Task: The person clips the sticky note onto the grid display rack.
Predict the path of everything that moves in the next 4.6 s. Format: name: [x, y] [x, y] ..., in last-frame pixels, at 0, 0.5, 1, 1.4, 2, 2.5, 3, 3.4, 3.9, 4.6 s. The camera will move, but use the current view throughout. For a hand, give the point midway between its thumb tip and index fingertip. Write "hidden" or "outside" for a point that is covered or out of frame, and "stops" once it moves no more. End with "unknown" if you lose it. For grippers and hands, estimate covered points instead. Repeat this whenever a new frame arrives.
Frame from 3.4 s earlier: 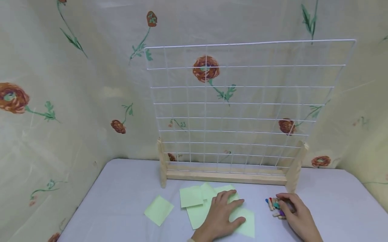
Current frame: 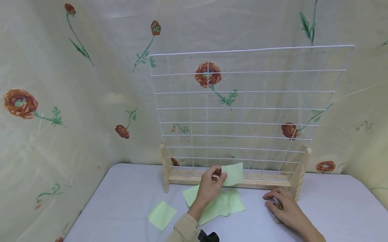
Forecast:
light green sticky note: [232, 174] [218, 161] [212, 155] [209, 152] [204, 148] [203, 143] [199, 139] [200, 135] [199, 127] [196, 118]
wooden clip with blue heart: hidden hidden [271, 206] [271, 206] [270, 202] [270, 200] [263, 193] [257, 194] [255, 180] [255, 164]
left hand: [231, 168] [217, 154] [212, 149] [209, 147] [205, 143] [203, 139] [200, 135] [200, 131] [199, 125] [196, 116]
right hand: [267, 195] [269, 197] [271, 199] [271, 199] [270, 194] [266, 194] [261, 188] [258, 188] [258, 175] [259, 160]

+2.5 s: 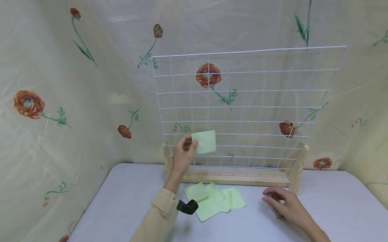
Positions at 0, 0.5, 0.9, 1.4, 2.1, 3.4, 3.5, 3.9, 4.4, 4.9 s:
light green sticky note: [204, 142] [200, 138] [201, 134] [200, 126] [197, 117] [197, 108] [197, 108] [197, 106] [196, 102] [195, 101]
wooden clip with blue heart: [269, 196] [263, 190] [257, 190] [255, 177] [255, 161] [246, 137] [244, 135] [242, 127] [240, 123] [241, 116]
left hand: [204, 138] [201, 134] [201, 130] [200, 124] [197, 115] [196, 106] [197, 106] [196, 104] [194, 101] [194, 100]
right hand: [266, 190] [260, 185] [258, 184] [257, 172] [258, 157] [250, 137] [249, 134] [247, 126] [245, 123] [246, 117]

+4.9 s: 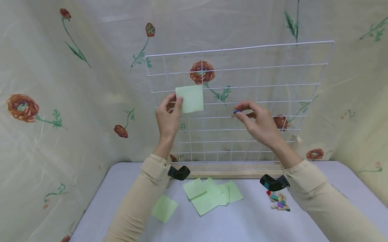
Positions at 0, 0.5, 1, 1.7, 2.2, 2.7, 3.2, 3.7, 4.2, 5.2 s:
light green sticky note: [190, 99] [191, 94] [191, 90] [191, 88] [193, 87] stops
wooden clip with blue heart: [235, 112] [232, 104] [226, 95] [214, 81] [205, 71] [197, 68] [195, 69] [194, 69] [196, 70] [195, 66]
left hand: [189, 98] [190, 92] [189, 89] [189, 88] [191, 87] stops
right hand: [240, 113] [236, 105] [232, 95] [220, 81] [213, 73] [204, 70] [201, 71] [202, 72] [202, 71] [214, 76]

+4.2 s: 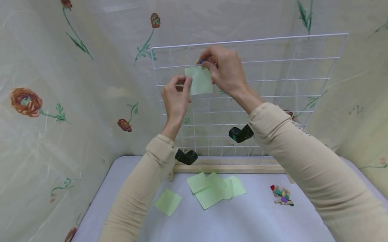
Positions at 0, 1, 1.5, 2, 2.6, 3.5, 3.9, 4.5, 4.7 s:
left hand: [198, 81] [198, 82] [195, 85] [201, 107] [204, 126] [200, 158] [184, 170] [176, 177] [175, 179]
right hand: [209, 65] [222, 70] [241, 101] [253, 121] [263, 140] [276, 166] [290, 179] [300, 188] [301, 189]

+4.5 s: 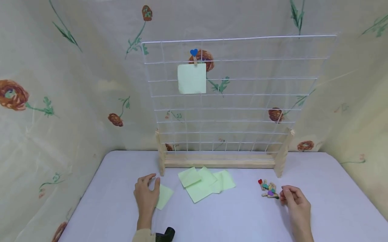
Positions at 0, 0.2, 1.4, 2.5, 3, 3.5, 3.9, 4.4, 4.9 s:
light green sticky note: [164, 196] [164, 196] [162, 195] [162, 195] [166, 195] [171, 190] [171, 187] [169, 188] [176, 185]

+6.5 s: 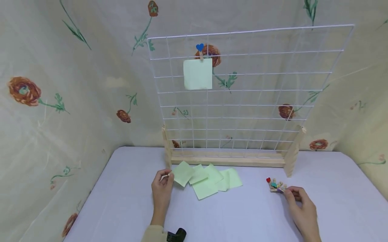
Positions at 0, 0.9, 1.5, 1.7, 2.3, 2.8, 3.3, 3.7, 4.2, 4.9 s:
light green sticky note: [182, 173] [196, 163] [204, 156] [208, 151] [206, 138] [204, 134] [208, 126] [211, 121] [219, 116] [224, 108]
wooden clip with dark heart: [282, 190] [274, 191] [272, 192] [272, 192] [275, 193] [276, 193] [278, 189] [277, 169] [275, 146] [272, 123]
left hand: [181, 168] [194, 162] [201, 155] [204, 152] [203, 142] [202, 138] [205, 131] [208, 127] [214, 122] [217, 115]
right hand: [287, 184] [278, 184] [277, 184] [277, 185] [278, 183] [278, 183] [283, 179] [281, 163] [280, 143] [277, 121]

